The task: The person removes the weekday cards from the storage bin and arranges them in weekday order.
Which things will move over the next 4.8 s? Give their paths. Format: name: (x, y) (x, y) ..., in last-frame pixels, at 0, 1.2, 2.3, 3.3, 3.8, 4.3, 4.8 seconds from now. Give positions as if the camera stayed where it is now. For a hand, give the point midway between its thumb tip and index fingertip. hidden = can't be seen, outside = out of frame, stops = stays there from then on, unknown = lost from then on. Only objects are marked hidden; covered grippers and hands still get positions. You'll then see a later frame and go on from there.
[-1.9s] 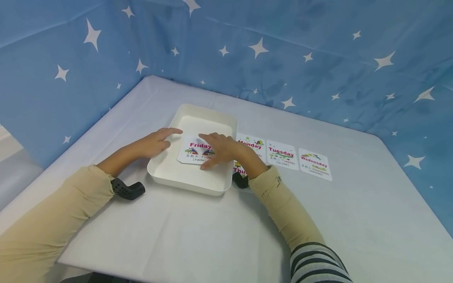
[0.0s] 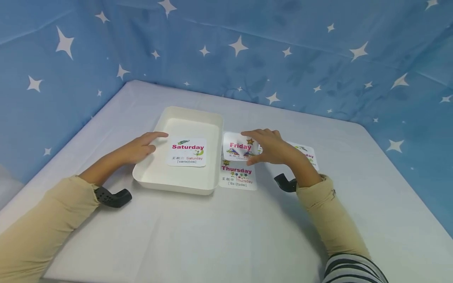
Friday card: (241, 147) (276, 173) (276, 175) stops
right hand: (247, 149) (283, 178) (281, 180) (281, 180) (280, 180) (276, 178) (242, 155)

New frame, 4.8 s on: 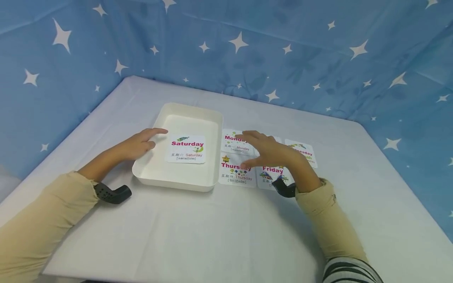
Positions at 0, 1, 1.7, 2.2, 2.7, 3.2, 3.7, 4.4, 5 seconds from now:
Saturday card: (186, 148) (186, 147) (190, 145) (196, 140) (221, 143) (257, 150) (292, 169) (315, 179) (313, 178)
right hand: (242, 152) (194, 146) (197, 142) (205, 139) (233, 146) (271, 154) (309, 173) (331, 184) (326, 185)

